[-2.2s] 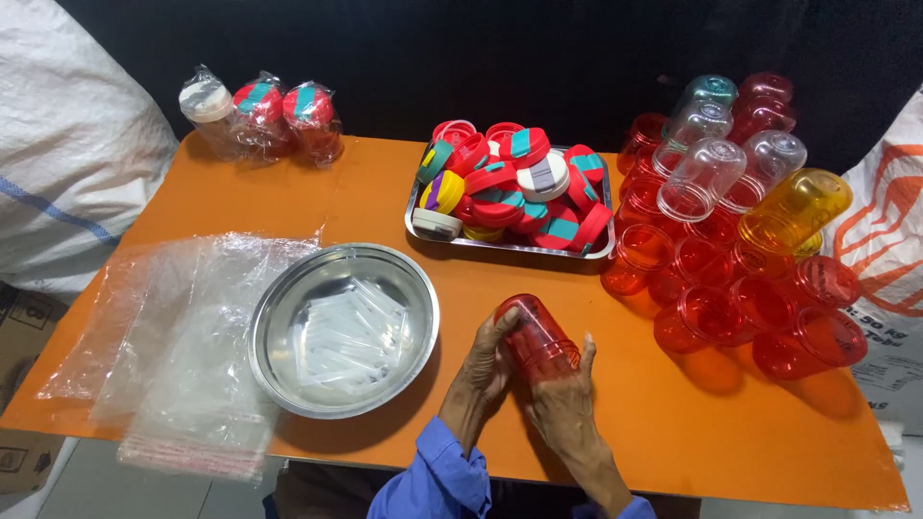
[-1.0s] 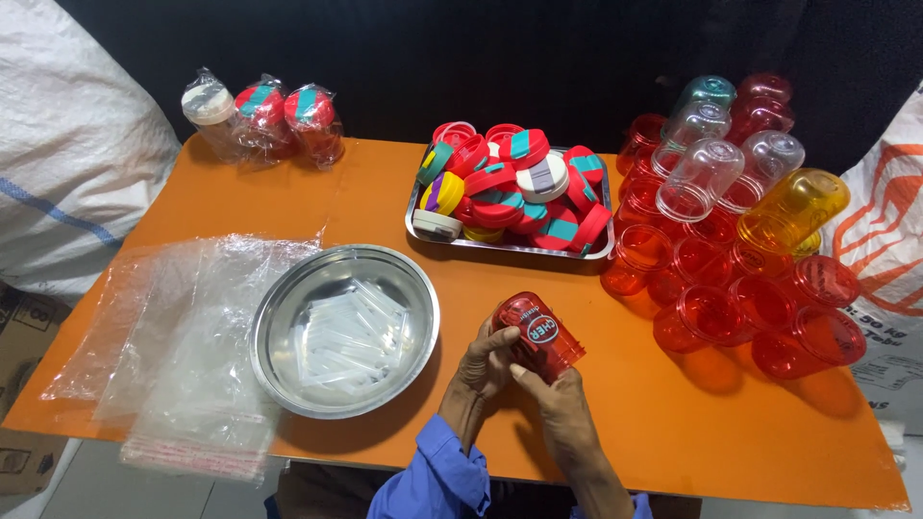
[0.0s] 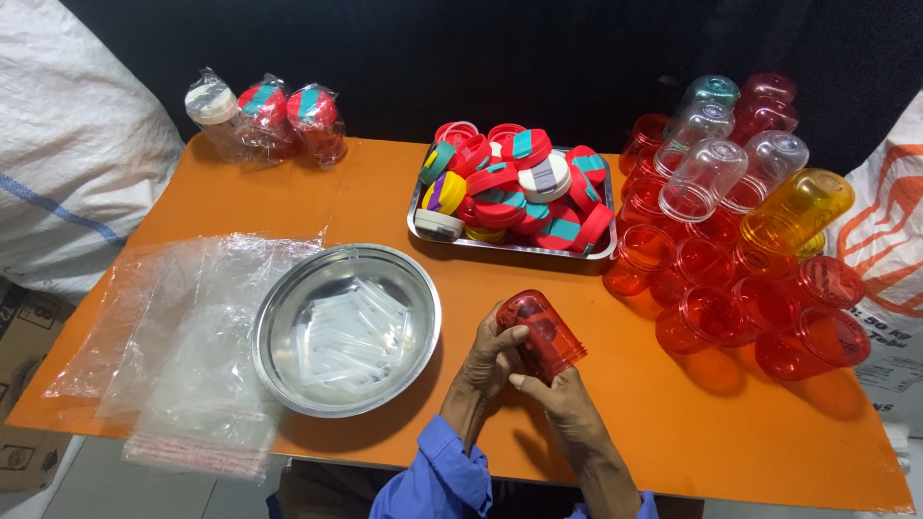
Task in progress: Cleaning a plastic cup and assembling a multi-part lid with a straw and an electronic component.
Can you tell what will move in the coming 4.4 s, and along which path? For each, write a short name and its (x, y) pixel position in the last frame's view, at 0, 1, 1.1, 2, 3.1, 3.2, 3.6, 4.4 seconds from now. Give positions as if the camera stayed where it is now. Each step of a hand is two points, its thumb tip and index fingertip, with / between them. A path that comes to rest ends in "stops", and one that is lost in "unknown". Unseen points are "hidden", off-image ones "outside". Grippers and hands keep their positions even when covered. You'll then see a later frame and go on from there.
translucent red plastic cup: (541, 334) (514, 312) (529, 312) (511, 328) (501, 325) (501, 327) (511, 331) (513, 333)
green and white patterned cloth: hidden (510, 331) (502, 315) (541, 294) (524, 289) (518, 300) (526, 280) (522, 285)
left hand: (527, 329)/(526, 309) (488, 304)/(525, 304) (490, 306)/(524, 305) (500, 299)/(521, 295) (489, 297)/(515, 294) (486, 297)/(512, 290) (488, 310)/(513, 299) (494, 306)/(503, 287)
right hand: (511, 375)/(513, 332) (513, 392)/(498, 345) (488, 381)/(483, 339) (546, 335)/(542, 308) (535, 334)/(533, 299) (512, 360)/(527, 318) (523, 339)/(532, 300) (519, 336)/(533, 301)

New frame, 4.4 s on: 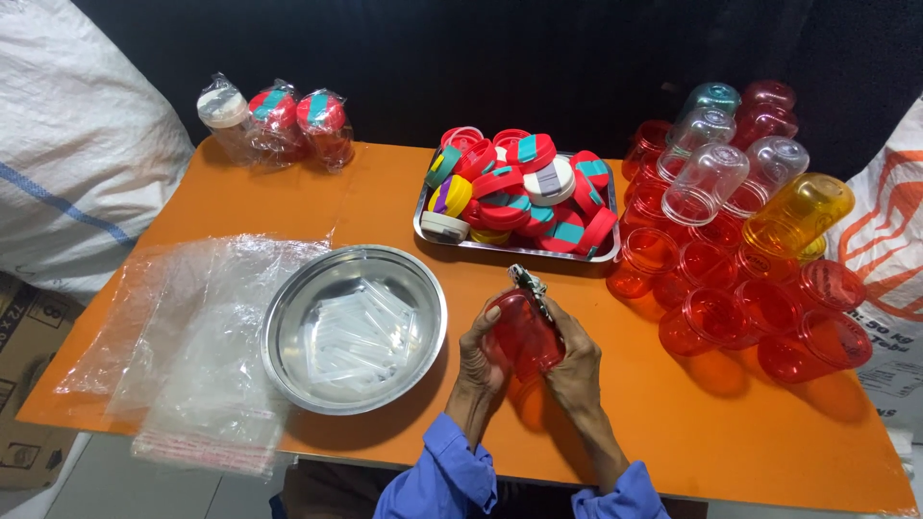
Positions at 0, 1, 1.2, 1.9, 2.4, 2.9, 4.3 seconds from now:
green and white patterned cloth: (529, 285) (541, 309) (549, 300) (533, 297) (553, 326) (558, 325) hidden
left hand: (502, 306)/(511, 288) (502, 312)/(516, 288) (512, 306)/(523, 296) (518, 313)/(520, 286) (498, 296)/(517, 295) (500, 300)/(529, 295) (508, 307)/(516, 304)
right hand: (526, 335)/(539, 301) (525, 344)/(532, 320) (551, 338)/(552, 314) (524, 348)/(536, 303) (552, 348)/(553, 343) (548, 331)/(543, 334) (526, 351)/(517, 349)

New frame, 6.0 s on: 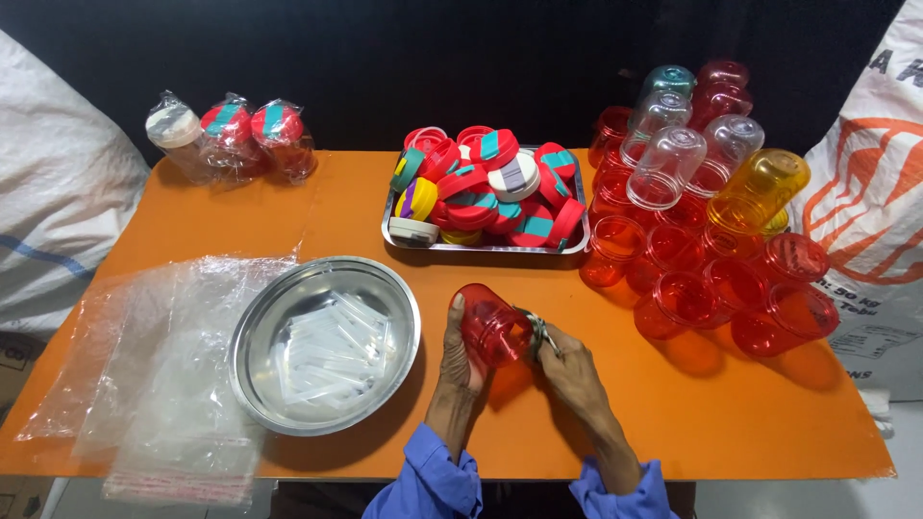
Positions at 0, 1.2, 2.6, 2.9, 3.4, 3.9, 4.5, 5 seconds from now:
translucent red plastic cup: (492, 323) (504, 323) (593, 305) stops
green and white patterned cloth: (539, 334) (724, 380) (714, 387) stops
left hand: (458, 301)/(486, 299) (462, 307)/(476, 296) (552, 345)/(537, 306) (558, 355)/(552, 313) (556, 358)/(554, 313) stops
right hand: (605, 424)/(575, 426) (685, 392)/(739, 373) (559, 316)/(627, 280) (559, 314)/(625, 284) (555, 324)/(620, 292) (558, 325)/(613, 294) (561, 322)/(613, 295) (562, 338)/(616, 304)

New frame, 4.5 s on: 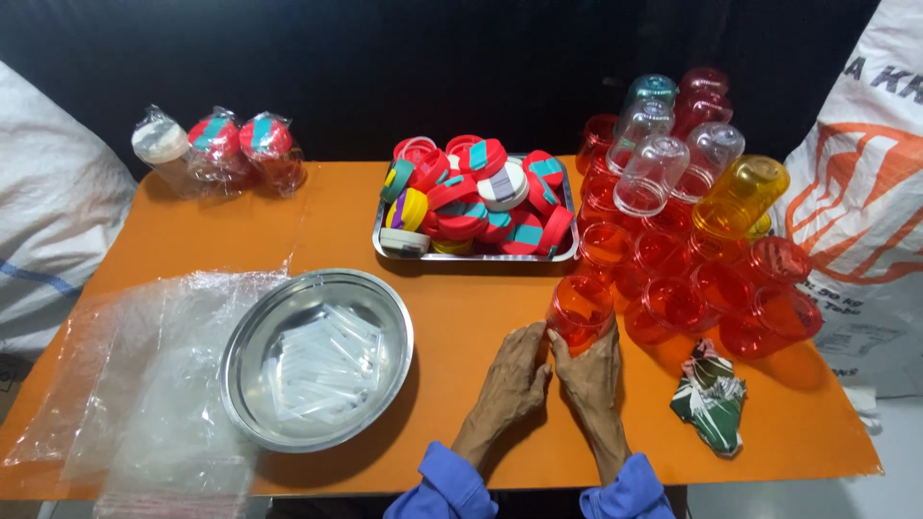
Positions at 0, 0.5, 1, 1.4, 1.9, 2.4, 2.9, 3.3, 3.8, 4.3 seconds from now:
translucent red plastic cup: (581, 311) (579, 311) (569, 294) stops
red lid with teal flap: (451, 190) (451, 190) (451, 190) (451, 190) (440, 189) (443, 184) (448, 169) (459, 162) (469, 258) (475, 326)
left hand: (546, 364)/(545, 322) (543, 365)/(543, 323) (513, 341)/(506, 311) (476, 286)/(458, 258) (466, 253)/(442, 221) (467, 251)/(443, 222) (469, 251)/(443, 220) (453, 246)/(442, 226) (421, 276)/(469, 259) (436, 298)/(488, 294)
right hand: (552, 329)/(604, 300) (555, 345)/(607, 309) (531, 362)/(552, 329) (473, 209)/(471, 176) (460, 202)/(444, 180) (472, 199)/(457, 181) (457, 186)/(464, 164) (470, 174)/(484, 167) (495, 249)/(494, 251) (502, 314)/(496, 319)

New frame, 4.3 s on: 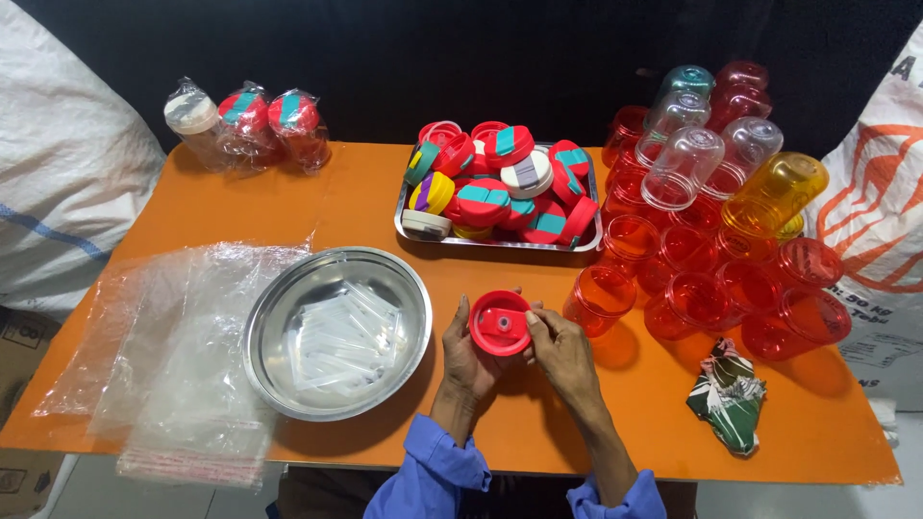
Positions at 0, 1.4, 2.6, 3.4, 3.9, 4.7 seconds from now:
green and white patterned cloth: (727, 396) (685, 390) (481, 290) (489, 291) (496, 292) (508, 295)
red lid with teal flap: (500, 323) (499, 324) (474, 322) (484, 328) (484, 322) (495, 318)
left hand: (463, 293)/(515, 292) (466, 296)/(511, 297) (465, 292)/(498, 284) stops
right hand: (529, 313)/(522, 317) (692, 427)/(686, 401) (475, 323)/(476, 312) (488, 312)/(492, 303) (491, 317)/(489, 303) (511, 307)/(516, 300)

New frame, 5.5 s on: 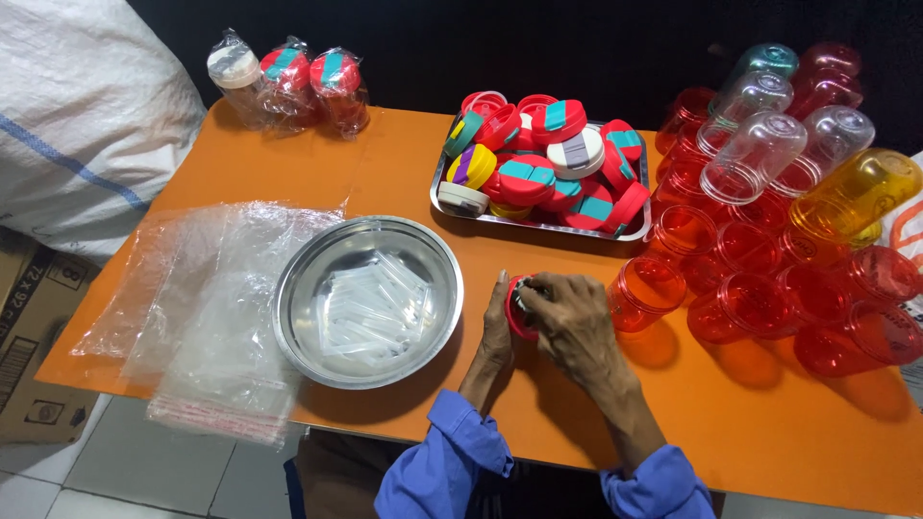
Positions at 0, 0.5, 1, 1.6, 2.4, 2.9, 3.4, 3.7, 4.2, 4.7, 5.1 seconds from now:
green and white patterned cloth: (525, 293) (541, 299) (515, 308) (554, 297) (544, 325) (555, 290) (522, 322) (545, 321) (521, 303) (531, 314) (557, 309)
right hand: (541, 309)/(521, 292) (555, 301)/(544, 292) (523, 349)/(505, 323) (562, 321)/(548, 304) (543, 349)/(556, 359) (556, 325)/(545, 297) (520, 352)/(507, 328) (556, 350)/(538, 319) (527, 325)/(518, 306) (535, 341)/(527, 323) (544, 328)/(543, 317)

